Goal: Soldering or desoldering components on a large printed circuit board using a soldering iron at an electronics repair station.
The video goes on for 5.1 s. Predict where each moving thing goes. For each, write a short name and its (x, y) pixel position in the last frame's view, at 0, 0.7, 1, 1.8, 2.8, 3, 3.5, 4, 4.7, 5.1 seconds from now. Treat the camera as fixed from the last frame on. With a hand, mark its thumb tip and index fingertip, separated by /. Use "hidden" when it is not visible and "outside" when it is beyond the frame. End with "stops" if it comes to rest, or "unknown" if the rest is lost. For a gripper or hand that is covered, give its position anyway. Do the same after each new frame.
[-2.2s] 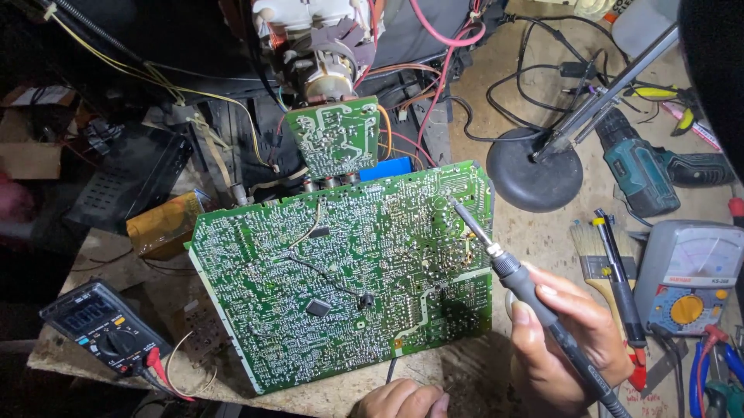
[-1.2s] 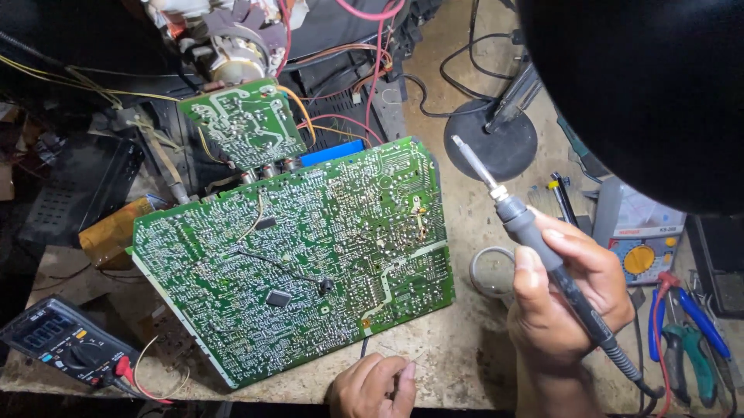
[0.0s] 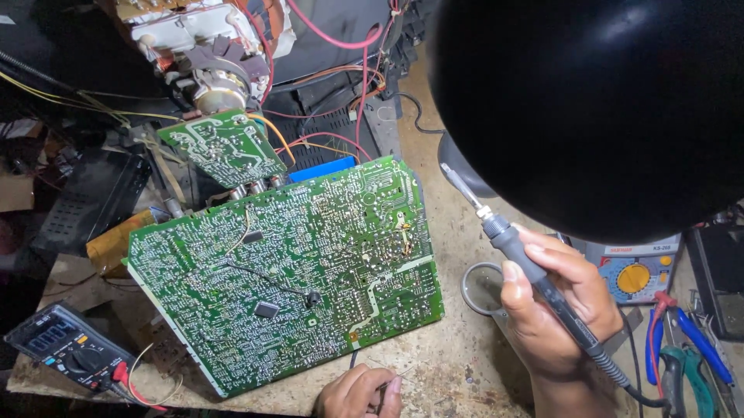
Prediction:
grey-handled soldering iron: (532, 274) (518, 286) (503, 302) (513, 287) (514, 281) (514, 282) (515, 283) (518, 288) (508, 286) (508, 284)
thin solder wire: hidden hidden hidden (386, 301) (423, 359) (423, 360) (426, 360) (425, 360) (412, 354) (373, 253)
left hand: (395, 378)/(397, 382) (395, 378)/(398, 381) (395, 377)/(396, 381) (381, 318)/(373, 314) (421, 373)/(414, 372) (421, 374)/(416, 371) (423, 373)/(417, 371) (421, 374)/(418, 372) (412, 368)/(407, 367) (368, 260)/(363, 263)
right hand: (505, 267)/(528, 249) (493, 281)/(510, 263) (476, 289)/(488, 279) (480, 277)/(498, 265) (492, 275)/(503, 261) (490, 275)/(503, 263) (491, 276)/(503, 265) (497, 284)/(512, 267) (483, 280)/(493, 259) (484, 279)/(492, 259)

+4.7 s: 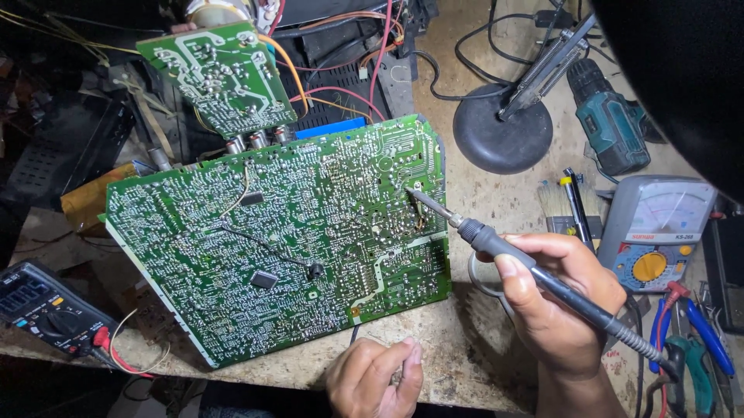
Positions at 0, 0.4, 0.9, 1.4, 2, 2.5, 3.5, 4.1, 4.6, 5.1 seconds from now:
grey-handled soldering iron: (532, 269) (532, 267) (532, 267) (533, 265) (527, 264) (521, 267) (520, 266) (535, 255) (540, 254) (511, 257)
thin solder wire: (418, 336) (388, 226) (394, 195) (392, 195) (444, 352) (443, 352) (440, 353) hidden hidden hidden
left hand: (418, 350)/(412, 348) (382, 233)/(376, 236) (382, 202)/(384, 203) (382, 205)/(385, 207) (438, 366)/(435, 358) stops
right hand: (506, 261)/(516, 240) (508, 261)/(515, 240) (503, 255)/(510, 242) (503, 256)/(511, 242) (505, 252)/(512, 239) (495, 257)/(503, 240) (498, 254)/(505, 242) (524, 252)/(530, 231) (525, 255)/(534, 226) (494, 257)/(501, 232)

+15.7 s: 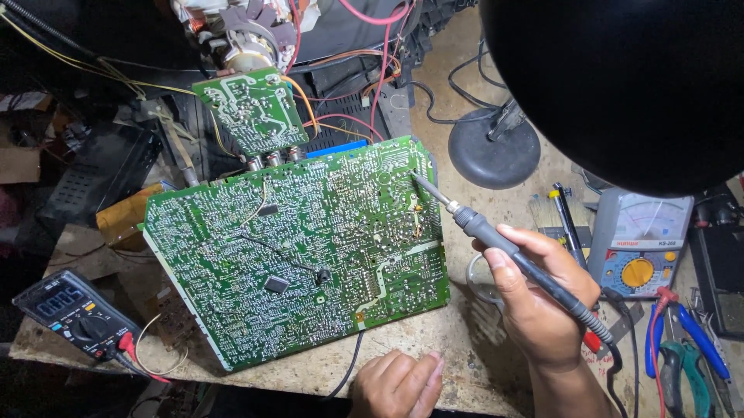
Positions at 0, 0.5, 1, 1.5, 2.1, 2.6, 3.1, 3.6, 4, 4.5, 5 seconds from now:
grey-handled soldering iron: (510, 252) (508, 255) (507, 253) (507, 254) (508, 256) (509, 255) (537, 255) (543, 251) (545, 250) (552, 246) (556, 243)
right hand: (493, 252)/(503, 231) (489, 256)/(501, 234) (490, 254)/(501, 233) (490, 254)/(500, 234) (491, 256)/(500, 234) (492, 257)/(502, 234) (529, 260)/(538, 235) (534, 252)/(544, 230) (537, 251)/(548, 230) (543, 247)/(552, 229) (549, 249)/(561, 230)

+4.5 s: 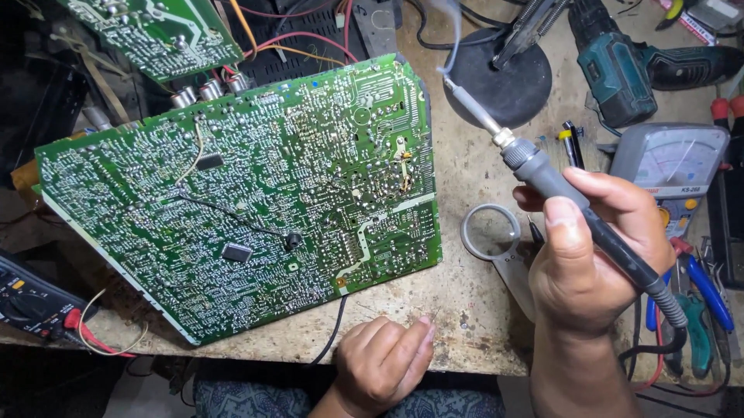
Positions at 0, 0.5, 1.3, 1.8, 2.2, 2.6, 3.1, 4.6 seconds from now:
grey-handled soldering iron: (570, 200) (576, 195) (595, 167) (588, 160) (582, 154) (577, 149) outside outside
left hand: (431, 335)/(427, 322) (429, 336)/(425, 324) (426, 330)/(419, 324) (422, 330)/(418, 323) (420, 329)/(417, 323) (422, 328)/(417, 322) (435, 360)/(435, 358) unknown
right hand: (559, 201)/(571, 178) (566, 203)/(581, 178) (595, 199)/(588, 165) unknown

